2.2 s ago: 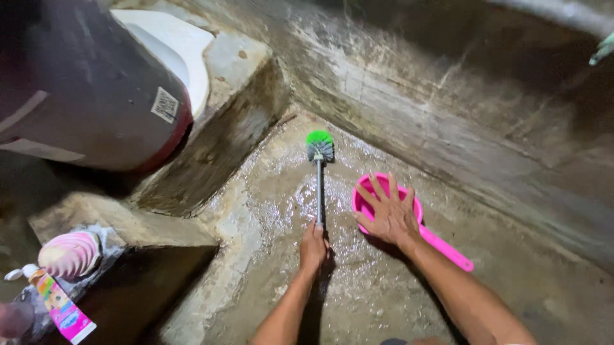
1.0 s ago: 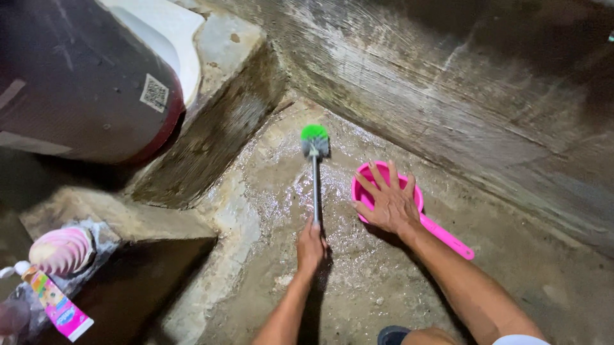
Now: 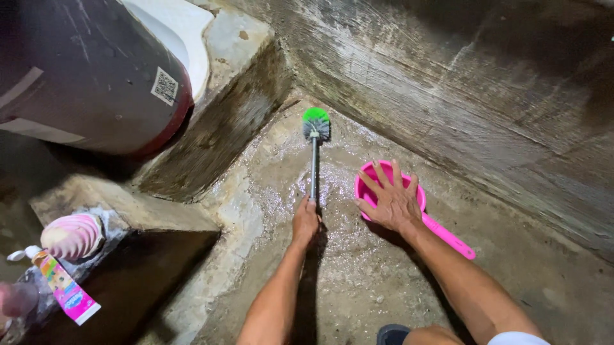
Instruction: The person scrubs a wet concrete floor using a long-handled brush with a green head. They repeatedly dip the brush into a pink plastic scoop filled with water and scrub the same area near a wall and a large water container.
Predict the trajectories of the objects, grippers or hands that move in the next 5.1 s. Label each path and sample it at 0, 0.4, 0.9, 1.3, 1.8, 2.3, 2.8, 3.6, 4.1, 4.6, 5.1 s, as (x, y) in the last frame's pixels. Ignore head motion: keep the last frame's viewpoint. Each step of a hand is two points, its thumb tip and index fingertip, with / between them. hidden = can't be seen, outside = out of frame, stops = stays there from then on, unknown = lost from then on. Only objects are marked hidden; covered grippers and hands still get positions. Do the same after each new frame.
long-handled brush with green head: (315, 157) (311, 183) (308, 182) (305, 154) (303, 159) (304, 175) (299, 180) (297, 165) (300, 208) (301, 211) (296, 195)
left hand: (314, 202)/(313, 195) (313, 229)/(310, 224) (309, 232)/(307, 226) (306, 195)/(305, 191) (305, 201)/(304, 196) (309, 221)/(309, 213) (304, 229)/(303, 221) (299, 202)/(300, 197) (303, 258)/(303, 249) (302, 264)/(300, 258) (297, 244)/(296, 237)
right hand: (359, 202)/(361, 174) (357, 202)/(358, 175) (357, 202)/(358, 174) (357, 202)/(360, 175) (354, 211)/(358, 175) (344, 210)/(341, 174) (330, 211)/(329, 179) (330, 211)/(330, 179) (329, 208)/(332, 170) stops

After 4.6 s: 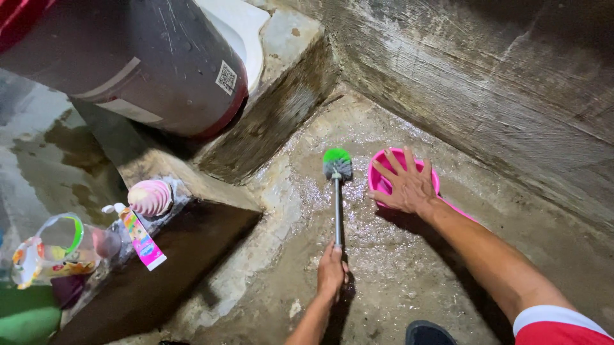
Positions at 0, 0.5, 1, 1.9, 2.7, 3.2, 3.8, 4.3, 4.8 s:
long-handled brush with green head: (338, 199) (334, 184) (342, 161) (342, 203) (340, 179) (336, 191) (329, 197) (331, 205) (326, 191)
left hand: (335, 249)/(334, 244) (332, 229)/(331, 224) (341, 202)/(339, 198) (340, 254)/(337, 243) (336, 222)/(335, 215) (338, 238)/(336, 230) (333, 247)/(332, 238) (333, 258)/(331, 247) (331, 239)/(329, 232)

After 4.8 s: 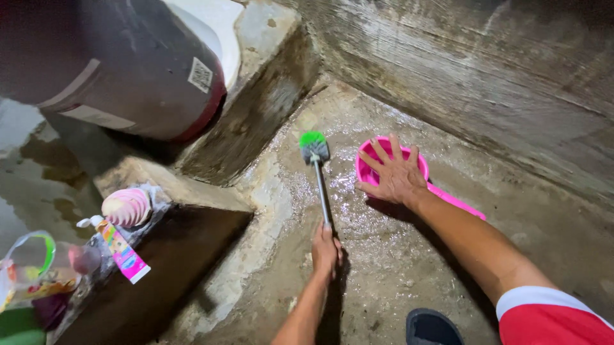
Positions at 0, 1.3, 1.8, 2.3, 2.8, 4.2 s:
long-handled brush with green head: (319, 181) (318, 183) (311, 169) (305, 164) (306, 169) (313, 167)
left hand: (327, 228)/(325, 222) (325, 229)/(324, 223) (318, 212)/(316, 207) (310, 203)/(308, 199) (312, 210)/(317, 207) (318, 208)/(317, 204)

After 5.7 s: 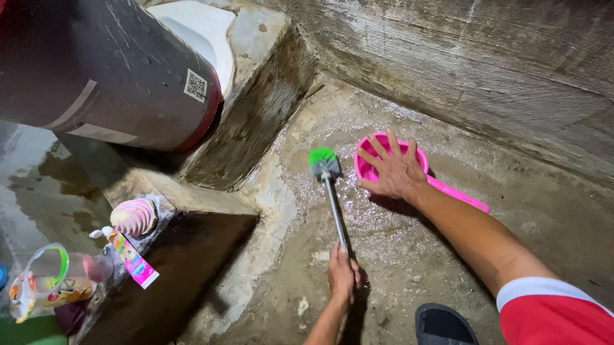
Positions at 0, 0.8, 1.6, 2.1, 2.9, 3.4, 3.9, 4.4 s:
long-handled brush with green head: (332, 199) (332, 180) (325, 184) (323, 187) (318, 192) (305, 179) (321, 204) (335, 213)
left hand: (341, 247)/(338, 241) (346, 227)/(342, 219) (344, 230)/(340, 224) (344, 235)/(341, 228) (338, 238)/(334, 232) (326, 221)/(321, 216) (345, 250)/(340, 243) (358, 264)/(349, 254)
right hand: (359, 183)/(360, 152) (360, 187)/(348, 158) (349, 189)/(346, 153) (347, 189)/(341, 155) (343, 189)/(341, 158) stops

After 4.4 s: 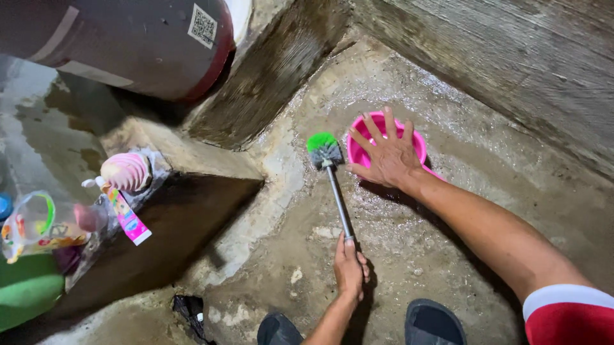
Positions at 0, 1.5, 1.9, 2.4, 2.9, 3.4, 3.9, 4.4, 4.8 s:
long-handled brush with green head: (335, 187) (317, 145) (328, 179) (323, 182) (320, 161) (311, 151) (309, 160) (321, 181) (323, 182)
left hand: (348, 243)/(342, 231) (326, 194)/(323, 187) (340, 234)/(337, 226) (339, 235)/(335, 224) (334, 212)/(331, 204) (323, 200)/(321, 191) (326, 205)/(324, 198) (339, 233)/(336, 225) (343, 234)/(336, 223)

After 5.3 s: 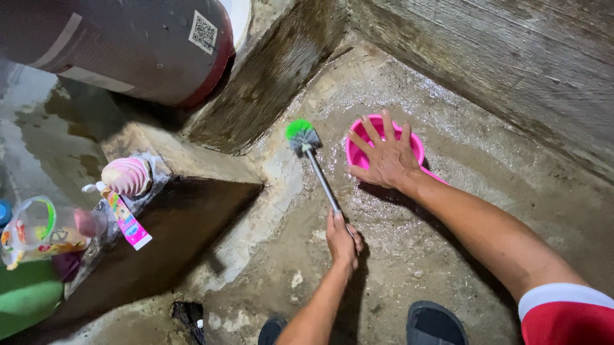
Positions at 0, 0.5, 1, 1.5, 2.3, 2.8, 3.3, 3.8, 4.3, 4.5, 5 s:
long-handled brush with green head: (317, 170) (311, 165) (314, 170) (321, 186) (311, 164) (314, 170) (316, 180) (317, 191) (309, 171) (323, 196) (320, 187)
left hand: (337, 216)/(331, 206) (331, 209)/(328, 202) (334, 216)/(331, 209) (342, 237)/(337, 225) (330, 208)/(327, 202) (332, 219)/(329, 212) (334, 230)/(331, 224) (336, 243)/(330, 233) (326, 215)/(324, 208) (337, 248)/(339, 241) (335, 238)/(339, 229)

